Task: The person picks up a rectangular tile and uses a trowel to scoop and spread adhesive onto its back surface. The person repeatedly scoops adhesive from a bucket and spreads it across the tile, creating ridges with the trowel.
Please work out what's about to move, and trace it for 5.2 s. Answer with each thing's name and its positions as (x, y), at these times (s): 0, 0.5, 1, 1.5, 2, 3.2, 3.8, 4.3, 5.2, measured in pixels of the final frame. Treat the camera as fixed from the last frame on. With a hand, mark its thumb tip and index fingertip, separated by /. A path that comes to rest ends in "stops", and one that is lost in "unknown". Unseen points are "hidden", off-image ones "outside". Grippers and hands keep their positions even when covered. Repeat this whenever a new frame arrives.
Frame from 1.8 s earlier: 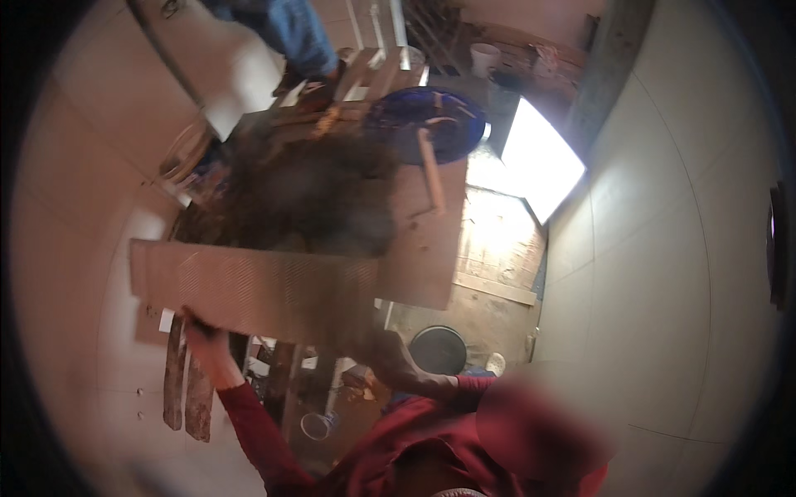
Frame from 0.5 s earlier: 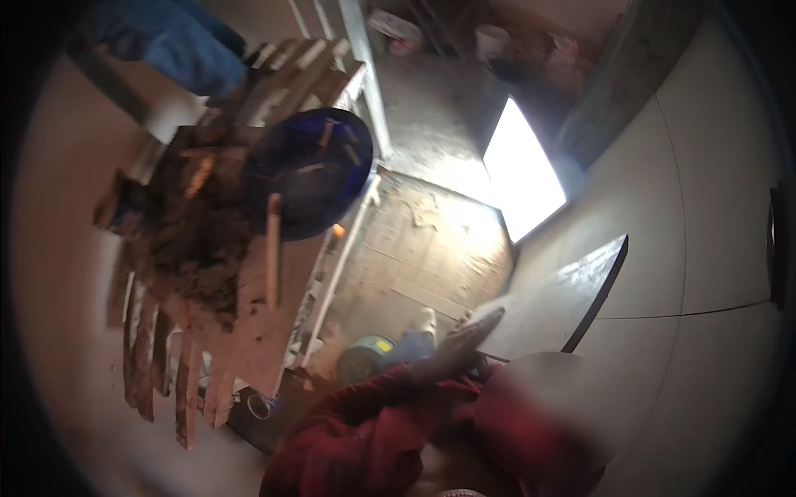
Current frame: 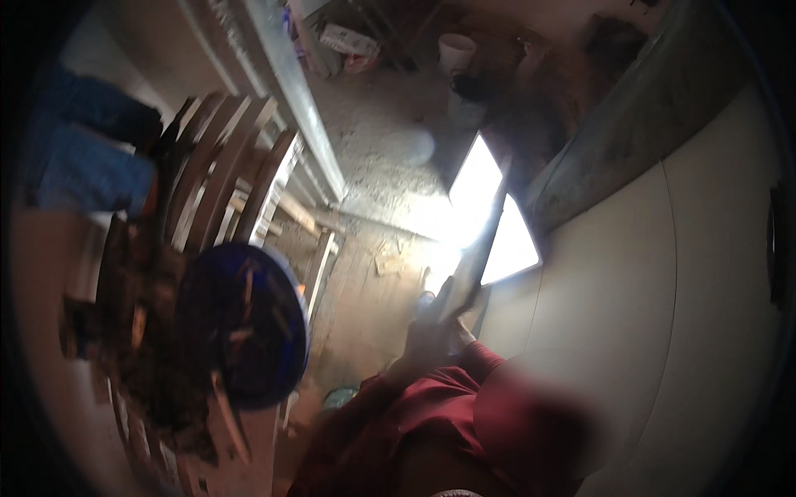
long rectangular beige tile: (479, 255) (362, 98) (377, 44) (396, 15) (414, 3) outside outside outside (521, 52)
left hand: (451, 314)/(444, 300) (387, 104)/(374, 104) outside outside outside outside unknown
right hand: (444, 290)/(442, 290) (444, 173)/(439, 182) (435, 115)/(426, 124) (458, 96)/(447, 102) (465, 64)/(455, 71) (461, 45)/(453, 52) (474, 44)/(464, 50) (486, 33)/(476, 42) (558, 101)/(555, 112)

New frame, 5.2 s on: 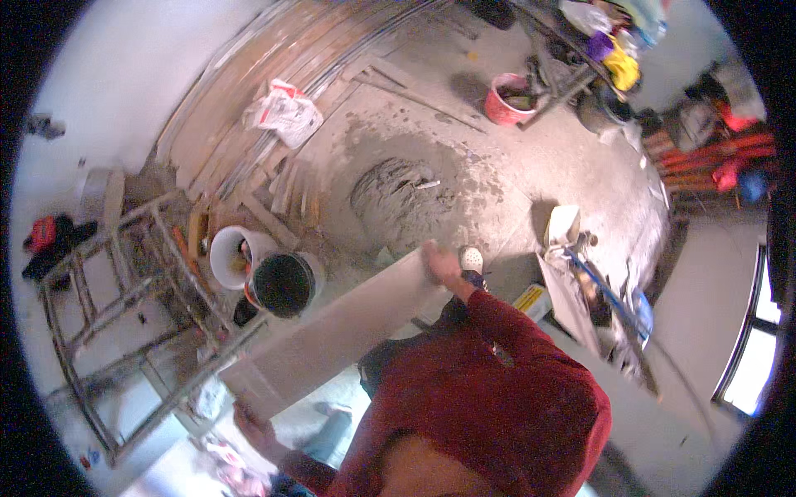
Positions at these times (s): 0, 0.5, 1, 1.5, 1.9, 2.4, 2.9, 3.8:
long rectangular beige tile: (333, 335) (426, 310) (445, 288) (460, 271) (451, 296) (445, 297) (444, 293) (436, 292)
orange-handled trowel: (378, 281) (378, 281) (378, 281) (378, 281) (378, 281) (378, 281) (340, 257) (337, 246)
left hand: (248, 417)/(237, 403) (372, 409)/(390, 405) (440, 386)/(449, 375) (502, 329)/(502, 317) (502, 333)/(502, 324) (507, 326)/(506, 318) (508, 327)/(511, 320) (491, 319)/(488, 310)
right hand: (420, 248)/(427, 251) (440, 214)/(444, 214) (413, 192)/(416, 190) (392, 241)/(382, 230) (390, 288)/(381, 282) (386, 292)/(380, 287) (342, 260)/(336, 258) (416, 302)/(406, 298)

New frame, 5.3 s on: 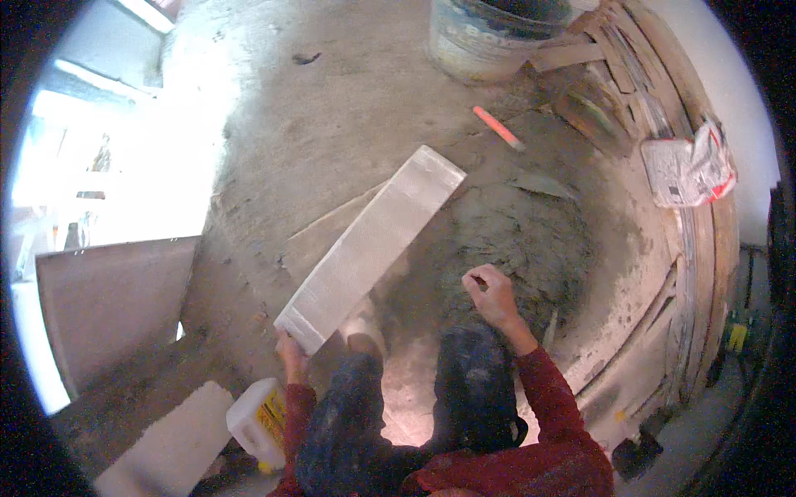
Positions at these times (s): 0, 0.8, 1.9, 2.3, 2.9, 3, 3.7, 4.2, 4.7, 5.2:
long rectangular beige tile: (371, 248) (356, 235) (371, 228) stops
mortar-covered trowel with pale handle: (552, 323) (552, 323) (575, 292) (578, 326) (555, 347) (555, 347) hidden hidden hidden hidden
dirty blue-grey bucket with orange handle: (495, 32) (495, 32) (495, 32) (495, 32) (495, 32) (495, 32) (509, 26) (506, 48) (510, 34) (506, 22)
yellow sponge: hidden hidden hidden hidden hidden hidden hidden hidden (531, 51) (527, 34)
left hand: (276, 324)/(290, 326) (270, 298)/(277, 306) (266, 309)/(268, 313) (288, 312)/(289, 313) (335, 268)/(335, 266) (352, 244)/(355, 244) (464, 59)/(425, 38) (469, 99)/(430, 73) (472, 77)/(433, 53) (466, 48)/(432, 29)
right hand: (467, 279)/(471, 278) (486, 284)/(489, 282) (551, 315)/(556, 316) (555, 361)/(559, 359) (551, 238)/(561, 230) (540, 120)/(560, 90) (495, 85)/(500, 77) (504, 81)/(510, 70) (520, 39)/(517, 38) (525, 15)/(533, 19)

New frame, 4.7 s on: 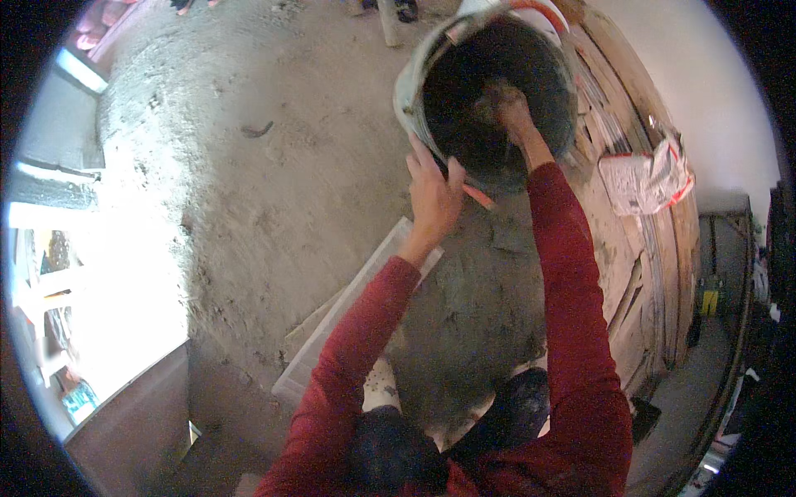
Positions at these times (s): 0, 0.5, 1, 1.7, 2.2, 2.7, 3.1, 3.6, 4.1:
long rectangular beige tile: (342, 311) (342, 311) (342, 311) (342, 311) (342, 311) (342, 311) (345, 328) (358, 305) (345, 322)
dirty blue-grey bucket with orange handle: (488, 102) (483, 84) (486, 62) (439, 62) (445, 83) stops
yellow sponge: (496, 99) (495, 86) (556, 59) (492, 53) (487, 200) (403, 344) (396, 271) (424, 206) (399, 229)
left hand: (453, 161)/(408, 133) (442, 122)/(401, 97) (450, 82)/(422, 73) (433, 76)/(386, 80) (460, 182)/(495, 186) (415, 347)/(415, 329) (317, 377)/(307, 368) (296, 388)/(299, 387) (275, 406)/(283, 393)
right hand: (486, 89)/(481, 85) (496, 67)/(502, 67) (543, 52)/(547, 46) (494, 35)/(488, 41) (477, 202)/(483, 187) (425, 337)/(427, 302) (408, 288)/(399, 264) (419, 227)/(421, 197) (392, 254)/(391, 227)

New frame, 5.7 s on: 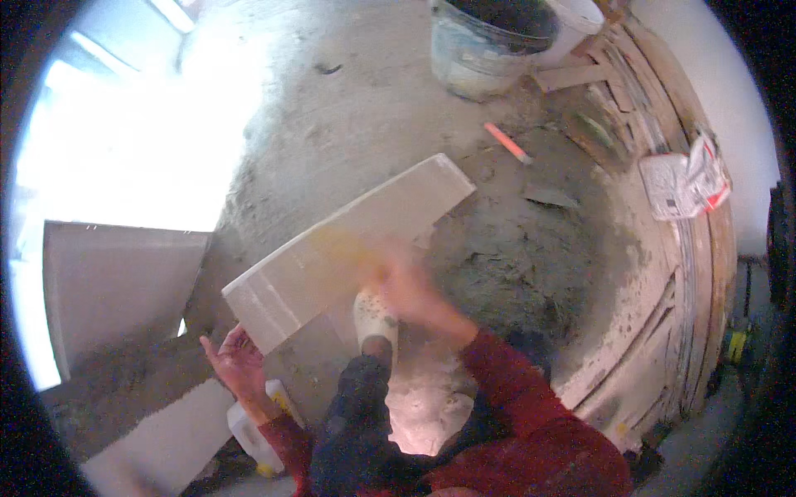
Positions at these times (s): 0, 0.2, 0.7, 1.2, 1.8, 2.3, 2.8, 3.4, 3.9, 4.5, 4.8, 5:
long rectangular beige tile: (348, 252) (368, 233) (346, 236) (348, 244) (363, 236) (378, 226) stops
mortar-covered trowel with pale handle: hidden hidden hidden hidden hidden hidden (551, 323) (520, 361) (523, 326) (552, 325) (533, 304) (525, 303)
yellow sponge: (348, 253) (481, 165) (370, 200) (353, 351) (469, 221) (513, 7) hidden hidden hidden hidden hidden hidden
left hand: (202, 338)/(239, 322) (211, 325)/(251, 310) (218, 318)/(263, 297) (224, 335)/(269, 308) (267, 307)/(277, 305) (285, 325)/(279, 318) (249, 425)/(258, 401) (253, 414)/(278, 385) (260, 409)/(277, 385) (248, 426)/(252, 393) (269, 413)/(287, 388) (348, 404)/(322, 361)
right hand: (357, 275)/(352, 247) (487, 179)/(485, 154) (377, 214)/(363, 177) (388, 352)/(355, 341) (478, 221)/(474, 210) (509, 235)/(517, 213) (536, 345)/(541, 349) (515, 387)/(518, 387) (529, 347)/(515, 353) (538, 354)/(547, 344) (520, 329)/(525, 322) (518, 336)/(520, 327)

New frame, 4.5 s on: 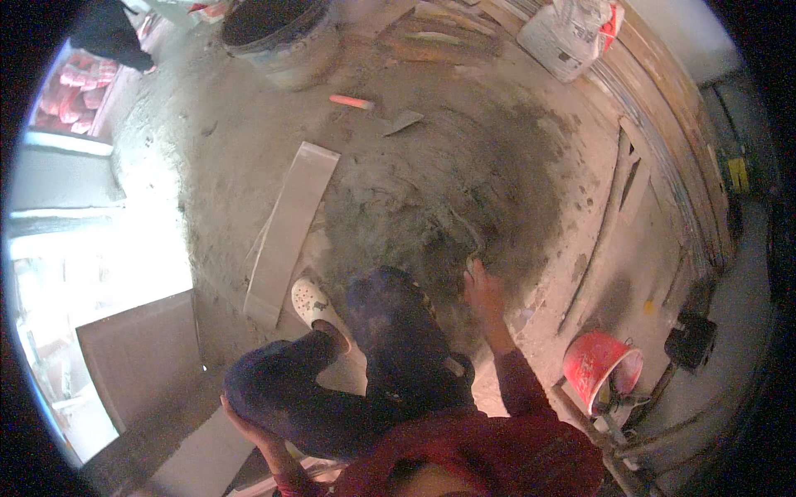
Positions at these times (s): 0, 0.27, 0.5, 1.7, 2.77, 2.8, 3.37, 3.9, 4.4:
long rectangular beige tile: (290, 231) (290, 231) (290, 231) (295, 236) (302, 233) (302, 233) (301, 236) (303, 232) (306, 229)
mortar-covered trowel with pale handle: (466, 239) (454, 227) (445, 230) (325, 174) (317, 166) (316, 165) (338, 170) (324, 196) (335, 200)
left hand: (225, 403)/(230, 384) (231, 388)/(245, 370) (244, 354)/(237, 336) (274, 235)/(268, 228) (288, 204)/(287, 198) (287, 204)/(286, 198) (290, 203)/(291, 198) (291, 207)/(292, 205) (295, 200)/(298, 201)
right hand: (465, 272)/(473, 259) (450, 256)/(457, 247) (455, 262)/(454, 254) (356, 182)/(349, 172) (343, 185)/(343, 169) (341, 184)/(344, 169) (342, 179)/(348, 184) (336, 212)/(350, 216) (343, 211)/(347, 223)

